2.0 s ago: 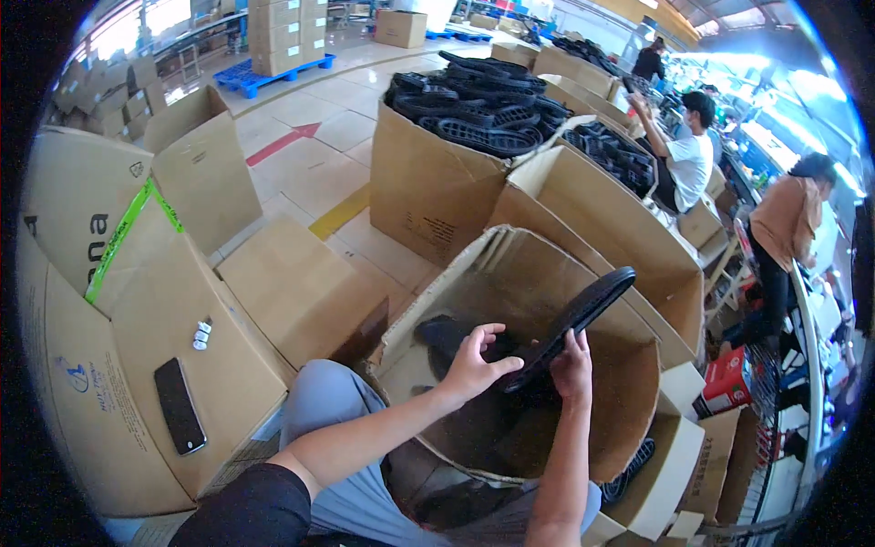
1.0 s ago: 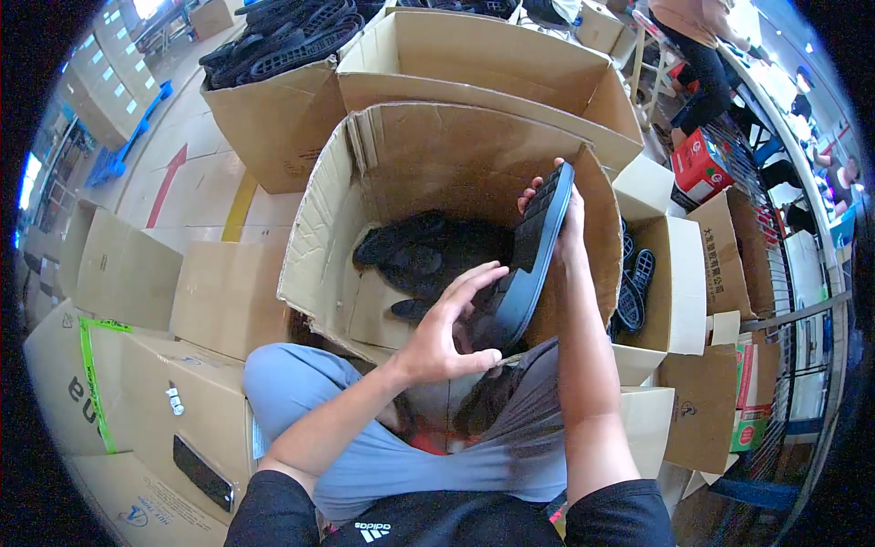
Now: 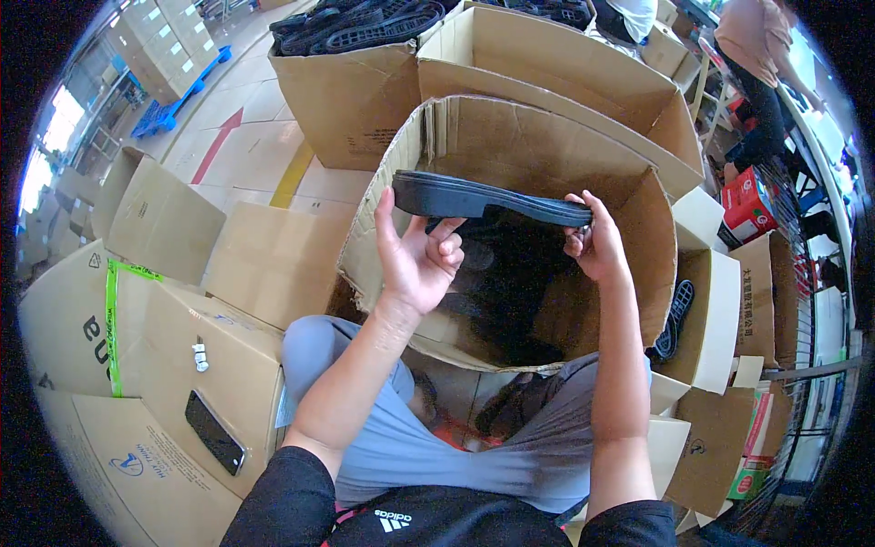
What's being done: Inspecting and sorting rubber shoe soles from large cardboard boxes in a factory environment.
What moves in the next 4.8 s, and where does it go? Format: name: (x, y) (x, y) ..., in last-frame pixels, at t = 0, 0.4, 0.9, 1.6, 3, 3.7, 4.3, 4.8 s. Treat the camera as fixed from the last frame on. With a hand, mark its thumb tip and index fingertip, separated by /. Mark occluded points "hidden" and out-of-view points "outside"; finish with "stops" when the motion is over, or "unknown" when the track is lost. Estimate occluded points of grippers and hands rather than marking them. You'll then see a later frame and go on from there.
black rubber shoe sole: (492, 201) (704, 193) hidden hidden hidden hidden hidden hidden
black rubber shoe sole: hidden hidden hidden hidden hidden (518, 335) (480, 214) (576, 263)
left hand: (378, 191)/(439, 195) (425, 197)/(477, 186) (426, 199)/(468, 193) (427, 213)/(463, 211) (406, 197)/(424, 195) (434, 211)/(448, 210) (468, 220)/(457, 215) (556, 331)/(549, 259)
right hand: (588, 193)/(568, 196) (768, 274)/(780, 248) (664, 228)/(670, 219) (523, 301)/(514, 310) (489, 319)/(512, 308) (494, 340)/(492, 321) (510, 222)/(518, 190) (624, 182)/(601, 158)

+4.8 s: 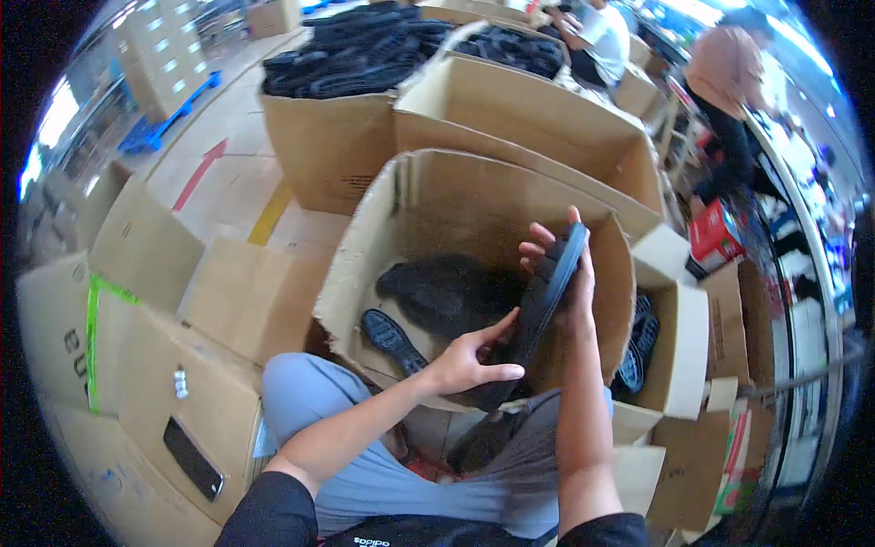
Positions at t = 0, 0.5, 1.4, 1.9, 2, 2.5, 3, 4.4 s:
black rubber shoe sole: (540, 309) (552, 312) (465, 248) (715, 263) (701, 291) hidden hidden hidden
black rubber shoe sole: (483, 382) (483, 382) (483, 382) (483, 382) (483, 382) (483, 382) (477, 380) (556, 312)
left hand: (520, 371)/(515, 306) (510, 394)/(530, 317) (352, 236)/(404, 241) (393, 248)/(433, 246) (404, 252)/(437, 248) (382, 245)/(411, 241) (401, 263)/(428, 262) (524, 394)/(529, 326)
right hand: (587, 234)/(566, 211) (589, 241)/(579, 229) (565, 247)/(545, 242) (753, 344)/(752, 328) (727, 349)/(740, 356) (501, 291)/(512, 277) (496, 365)/(499, 358) (604, 241)/(595, 223)

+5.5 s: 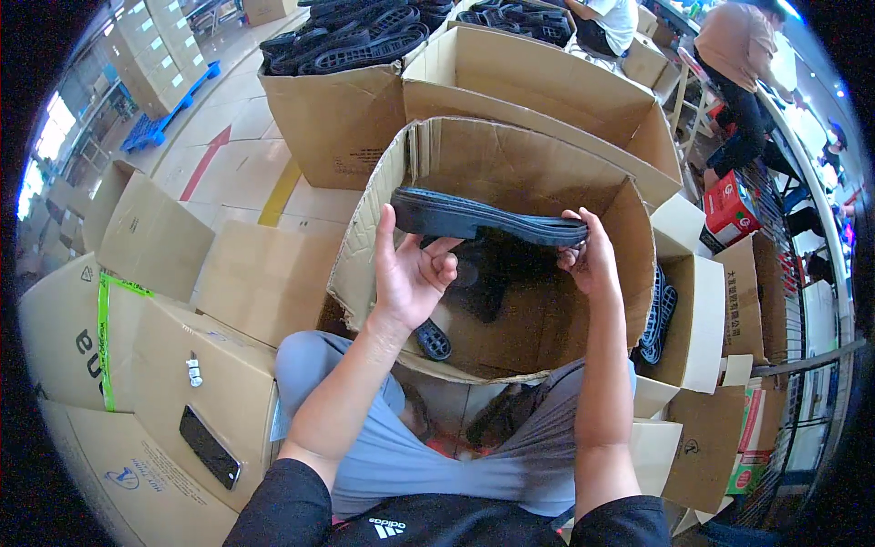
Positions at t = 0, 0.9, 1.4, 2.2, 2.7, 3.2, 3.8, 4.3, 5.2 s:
black rubber shoe sole: (489, 220) (669, 312) hidden hidden hidden hidden hidden hidden hidden
black rubber shoe sole: (425, 332) (425, 332) (425, 332) (450, 306) (465, 289) (545, 249) (572, 284) (546, 248) (599, 199)
left hand: (379, 209)/(440, 216) (439, 232)/(477, 231) (345, 196)/(382, 189) (391, 215)/(421, 212) (422, 219)/(417, 220) (531, 335)/(525, 265) (524, 374)/(547, 279) (510, 310)/(500, 220) (414, 223)/(468, 220)
right hand: (584, 210)/(565, 214) (770, 283)/(784, 298) (464, 291)/(473, 273) (350, 297)/(349, 302) (462, 264)/(452, 270) (605, 205)/(583, 181) (612, 216)/(591, 217) (584, 220)/(557, 216) (695, 248)/(689, 221)

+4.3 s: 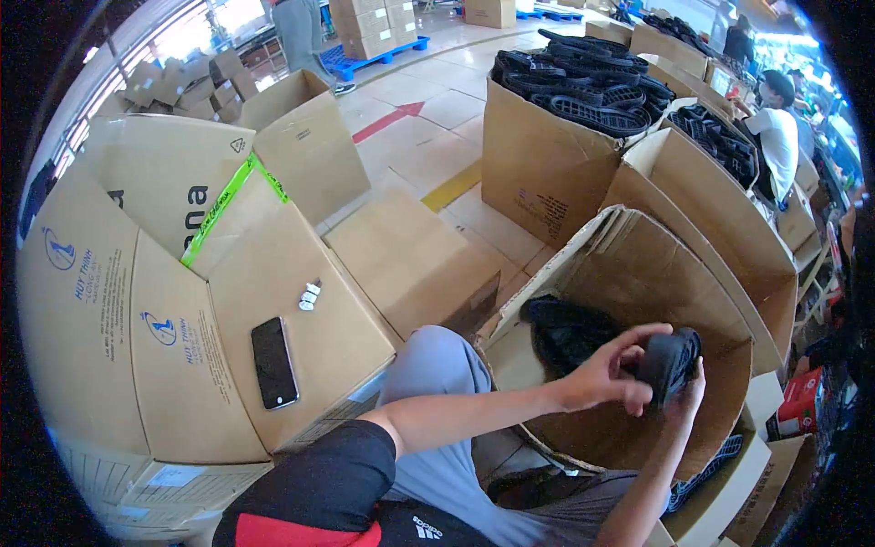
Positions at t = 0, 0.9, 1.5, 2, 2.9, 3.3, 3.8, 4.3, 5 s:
black rubber shoe sole: (669, 365) (726, 345) (725, 454) hidden hidden hidden hidden hidden hidden
black rubber shoe sole: hidden hidden hidden (568, 365) (615, 331) (668, 377) (659, 413) (652, 360) (687, 335)
left hand: (644, 402)/(665, 329) (610, 298)/(638, 315) (600, 296)/(618, 301) (579, 272)/(599, 279) (614, 308)/(626, 325) (619, 434)/(653, 376) (605, 471)/(676, 417) (636, 382)/(656, 320) (586, 274)/(622, 289)
right hand: (701, 355)/(683, 342) (769, 418)/(775, 395) (741, 490)/(742, 487) (589, 343)/(599, 351) (606, 325)/(627, 317) (738, 362)/(724, 339) (728, 367)/(719, 352) (693, 356)/(679, 349) (749, 399)/(751, 376)

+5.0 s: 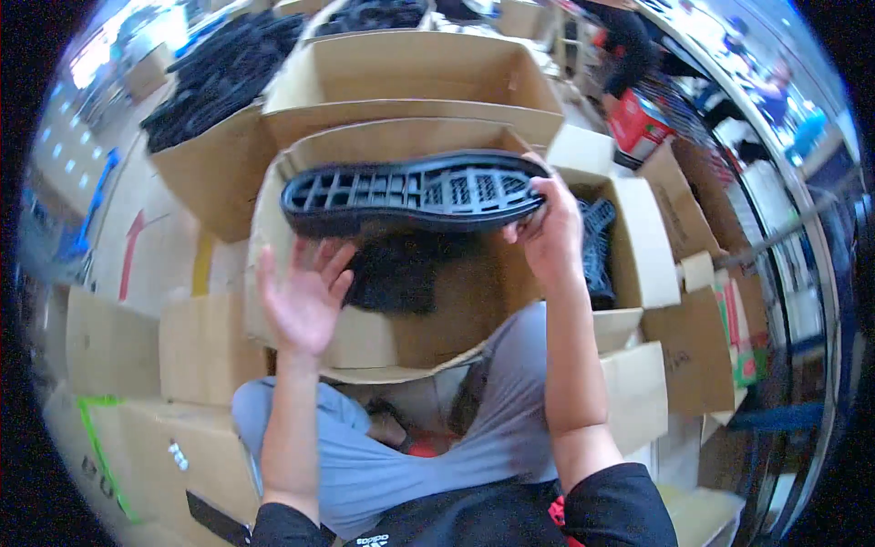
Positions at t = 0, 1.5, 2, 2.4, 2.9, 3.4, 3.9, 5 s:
black rubber shoe sole: hidden hidden (416, 286) (387, 292) (397, 268) (464, 356) (453, 357) (598, 234)
left hand: (264, 249)/(312, 224) (291, 240)/(311, 228) (305, 225)/(323, 226) (338, 235)/(342, 237) (420, 329)/(407, 290) (493, 454)/(459, 382) (486, 469)/(446, 374) (308, 353)/(344, 322)
right hand: (544, 180)/(529, 160) (464, 310)/(459, 283) (416, 294)/(419, 274) (394, 281)/(396, 289) (437, 329)/(419, 311) (487, 253)/(463, 246) (459, 270)/(438, 276) (694, 317)/(689, 283)

